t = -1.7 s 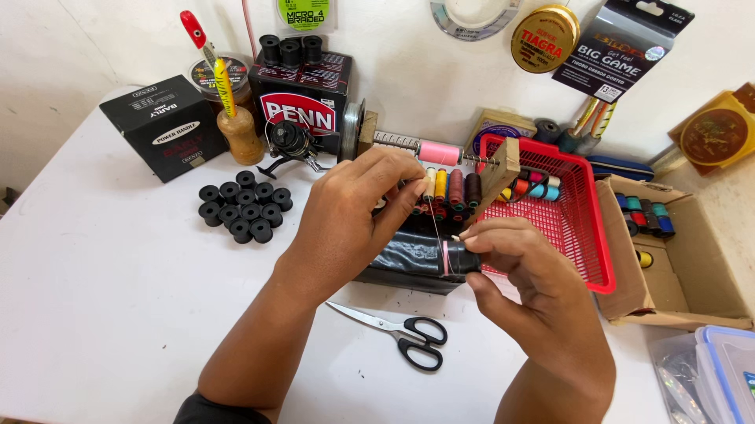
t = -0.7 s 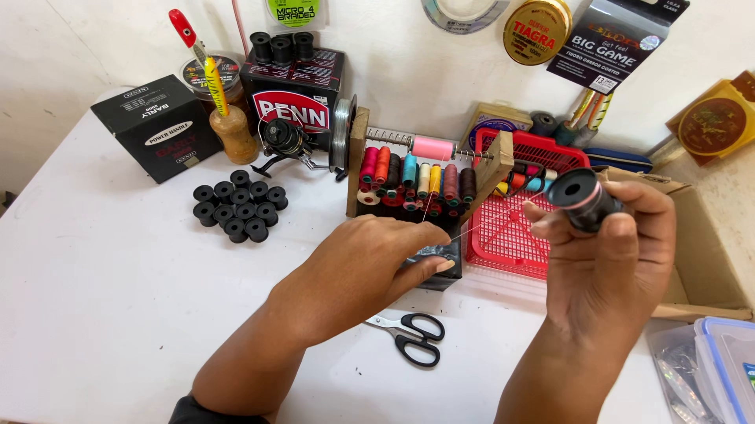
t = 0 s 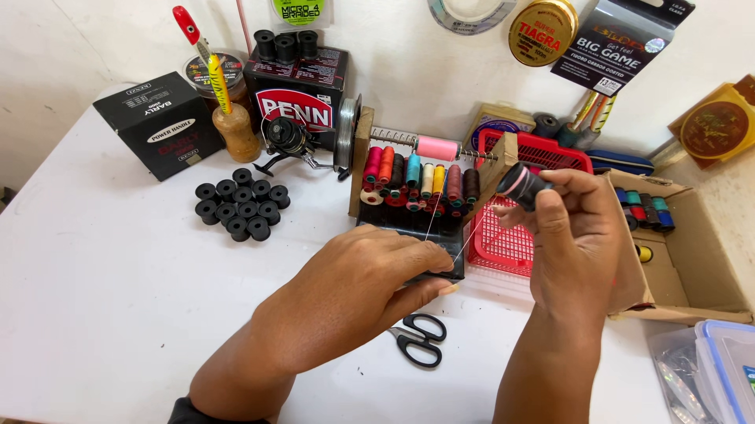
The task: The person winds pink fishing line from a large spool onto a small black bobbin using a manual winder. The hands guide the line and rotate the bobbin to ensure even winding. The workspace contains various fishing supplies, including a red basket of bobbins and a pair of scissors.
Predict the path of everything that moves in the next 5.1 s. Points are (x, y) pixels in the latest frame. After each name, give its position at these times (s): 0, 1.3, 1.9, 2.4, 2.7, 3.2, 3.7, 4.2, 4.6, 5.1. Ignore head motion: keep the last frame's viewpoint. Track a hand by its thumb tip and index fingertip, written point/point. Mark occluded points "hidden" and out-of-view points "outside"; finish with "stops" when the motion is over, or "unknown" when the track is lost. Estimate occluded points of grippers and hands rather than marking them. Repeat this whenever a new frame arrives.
small black bobbin with pink line: (524, 188) (448, 254) (448, 252) (454, 255) (462, 258) (562, 238) (565, 191) (533, 190) (498, 199) (453, 232)
strand of pink fishing line: (457, 257) (430, 217) (433, 222) (437, 228) (444, 232) (452, 224) (443, 239) (441, 253) (439, 252) (426, 229)
left hand: (449, 288)/(447, 271) (430, 198)/(421, 194) (433, 204)/(423, 201) (440, 213)/(426, 212) (444, 221)/(428, 227) (438, 240)/(433, 234) (433, 271)/(427, 253) (430, 271)/(426, 265) (426, 266)/(425, 262) (418, 222)/(413, 222)
right hand: (549, 191)/(550, 180) (459, 275)/(456, 245) (465, 272)/(459, 260) (467, 275)/(467, 256) (475, 280)/(479, 261) (602, 267)/(597, 232) (605, 208)/(593, 190) (566, 196)/(559, 184) (520, 205)/(520, 189) (463, 247)/(462, 223)

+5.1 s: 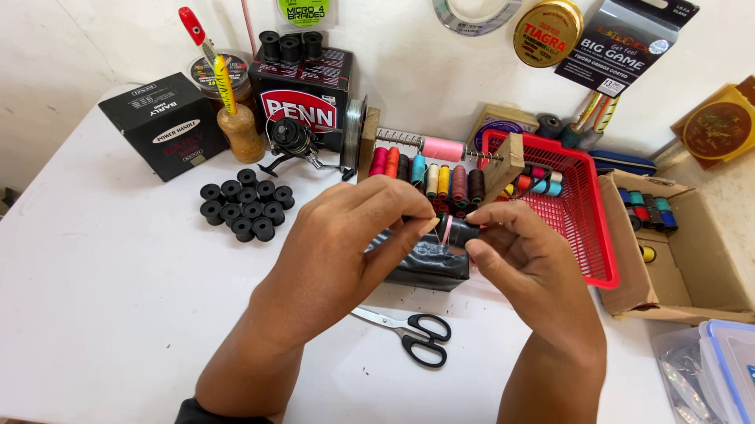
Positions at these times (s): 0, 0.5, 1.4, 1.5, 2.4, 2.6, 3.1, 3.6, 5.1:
small black bobbin with pink line: (460, 232) (451, 250) (468, 261) (478, 258) (529, 221) (524, 214) (511, 212) (487, 222) (477, 233)
strand of pink fishing line: (438, 228) (433, 223) (448, 226) (455, 226) (455, 226) (451, 234) (449, 240) (456, 236) (428, 208)
left hand: (429, 222)/(425, 222) (431, 208)/(425, 207) (442, 213)/(435, 216) (446, 216)/(437, 222) (445, 254)/(439, 239) (443, 267)/(437, 249) (445, 268)/(440, 252) (449, 269)/(447, 249) (454, 271)/(456, 243)
right hand: (471, 247)/(470, 223) (462, 272)/(461, 239) (478, 289)/(486, 252) (489, 286)/(499, 248) (541, 246)/(565, 219) (536, 238)/(556, 212) (529, 227)/(538, 203) (498, 241)/(504, 213) (489, 251)/(488, 225)

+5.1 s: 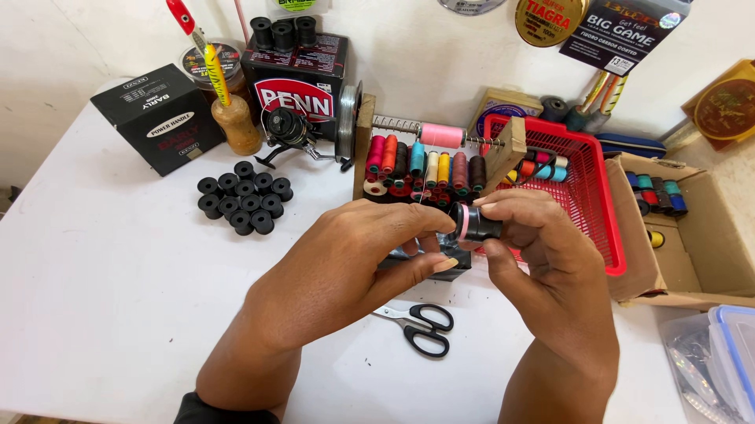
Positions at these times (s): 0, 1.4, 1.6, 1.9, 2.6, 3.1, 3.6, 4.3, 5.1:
small black bobbin with pink line: (475, 223) (498, 219) (515, 210) (526, 204) (474, 219) (452, 251) (496, 246) (531, 198) (572, 165)
strand of pink fishing line: (422, 198) (460, 218) (479, 227) (476, 230) (428, 195) (440, 231) (469, 220) (485, 193) (449, 221)
left hand: (449, 263)/(452, 234) (458, 246)/(485, 180) (470, 256)/(488, 197) (471, 262)/(474, 247) (458, 252)/(447, 245) (440, 220)/(430, 219) (454, 219)/(449, 218) (467, 233)/(474, 208) (436, 244)/(434, 236)
right hand: (488, 241)/(487, 214) (516, 240)/(527, 206) (534, 228)/(544, 199) (551, 221)/(555, 193) (485, 236)/(484, 208) (468, 266)/(460, 239) (530, 248)/(508, 224) (554, 219)/(547, 181) (598, 179)/(600, 164)

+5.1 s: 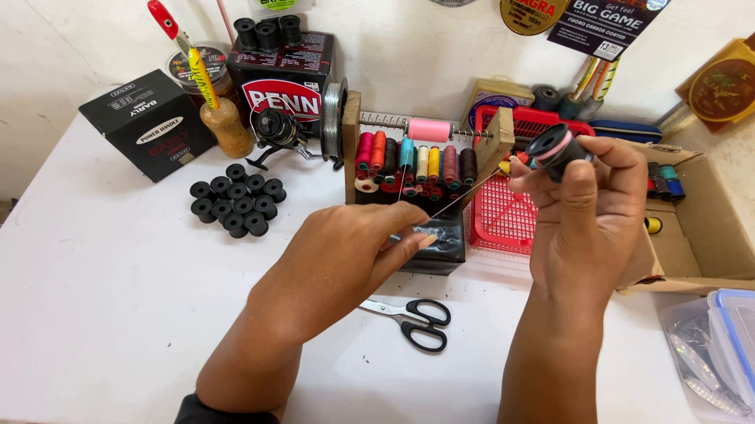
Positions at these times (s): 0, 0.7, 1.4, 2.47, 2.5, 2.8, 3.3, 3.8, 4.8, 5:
small black bobbin with pink line: (558, 153) (444, 211) (440, 247) (569, 161) (566, 159) (534, 155) (463, 187) (438, 225) (453, 247) (455, 248)
strand of pink fishing line: (436, 214) (416, 215) (414, 207) (441, 221) (439, 222) (439, 227) (423, 211) (406, 202) (419, 207) (421, 207)
left hand: (423, 238)/(422, 230) (406, 212)/(399, 209) (403, 179)/(399, 180) (431, 244)/(427, 235) (430, 244)/(426, 235) (426, 259)/(422, 248) (411, 220)/(404, 222) (393, 180)/(391, 179) (409, 184)/(403, 186) (411, 183)/(405, 188)
right hand: (583, 166)/(586, 150) (449, 223)/(453, 197) (449, 268)/(446, 235) (605, 177)/(598, 158) (602, 173)/(596, 157) (555, 160)/(556, 148) (468, 192)/(470, 177) (445, 237)/(442, 210) (465, 264)/(466, 236) (465, 268)/(470, 243)

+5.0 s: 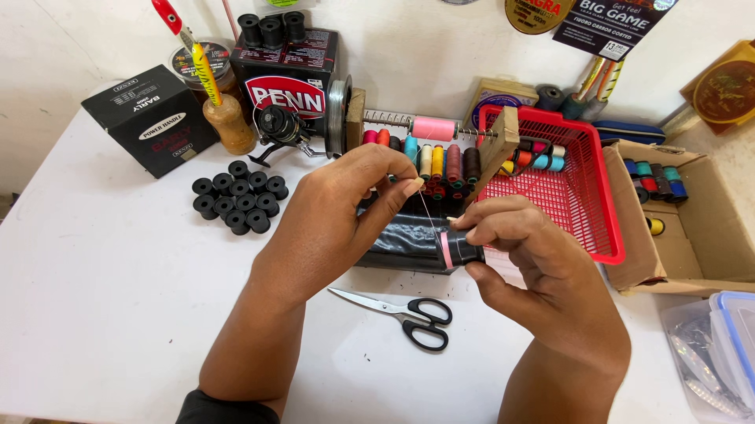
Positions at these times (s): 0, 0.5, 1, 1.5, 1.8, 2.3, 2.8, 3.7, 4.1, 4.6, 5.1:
small black bobbin with pink line: (459, 247) (482, 261) (616, 211) (660, 175) (624, 154) (568, 145) (491, 168) (447, 231) (460, 250) (589, 260) (592, 157)
strand of pink fishing line: (426, 206) (443, 212) (468, 208) (476, 223) (471, 238) (457, 240) (420, 202) (392, 174) (410, 183) (460, 191) (461, 229)
left hand: (416, 183)/(410, 187) (431, 193)/(426, 199) (449, 233)/(452, 205) (460, 260)/(461, 229) (459, 273)/(455, 254) (449, 271)/(440, 264) (405, 214)/(400, 214) (369, 137)/(366, 138) (389, 143)/(385, 150) (434, 184)/(435, 194) (448, 258)/(445, 238)
right hand: (469, 268)/(474, 243) (500, 281)/(507, 264) (666, 228)/(656, 198) (708, 206)/(700, 178) (647, 173)/(662, 155) (587, 153)/(600, 144) (503, 168)/(507, 151) (462, 245)/(457, 213) (476, 274)/(474, 232) (642, 282)/(618, 225) (631, 174)/(621, 157)

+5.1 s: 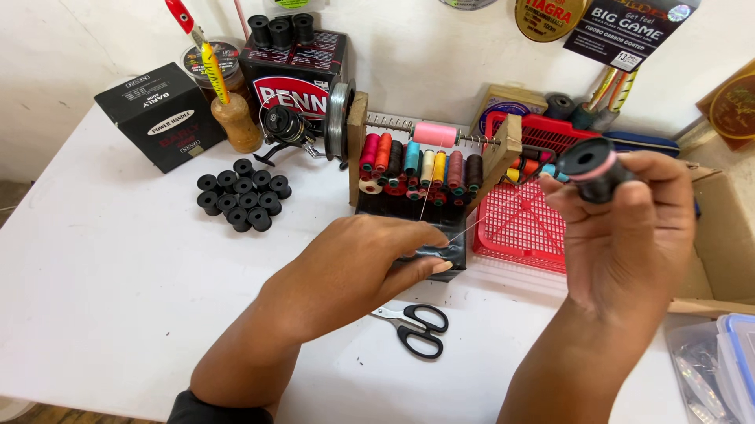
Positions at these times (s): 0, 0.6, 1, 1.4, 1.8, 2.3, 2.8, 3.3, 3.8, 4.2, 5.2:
small black bobbin with pink line: (596, 170) (511, 166) (455, 200) (440, 225) (446, 243) (555, 278) (604, 184) (553, 161) (474, 186) (443, 212) (449, 269)
strand of pink fishing line: (458, 237) (428, 234) (410, 208) (399, 195) (411, 197) (459, 229) (451, 234) (436, 259) (407, 228) (388, 203) (410, 210)
left hand: (442, 266)/(442, 245) (415, 261)/(411, 254) (393, 204)/(390, 203) (384, 171)/(384, 171) (394, 166)/(391, 168) (441, 228)/(436, 223) (436, 293)/(436, 239) (425, 304)/(421, 280) (393, 246)/(390, 243) (370, 186)/(367, 183) (393, 173)/(390, 176)
right hand: (635, 188)/(627, 170) (534, 169)/(535, 161) (464, 206)/(469, 188) (451, 237)/(451, 210) (463, 261)/(460, 228) (606, 299)/(588, 248) (645, 208)/(643, 177) (581, 166)/(587, 155) (483, 191)/(491, 173) (451, 223)/(455, 200) (464, 293)/(464, 257)

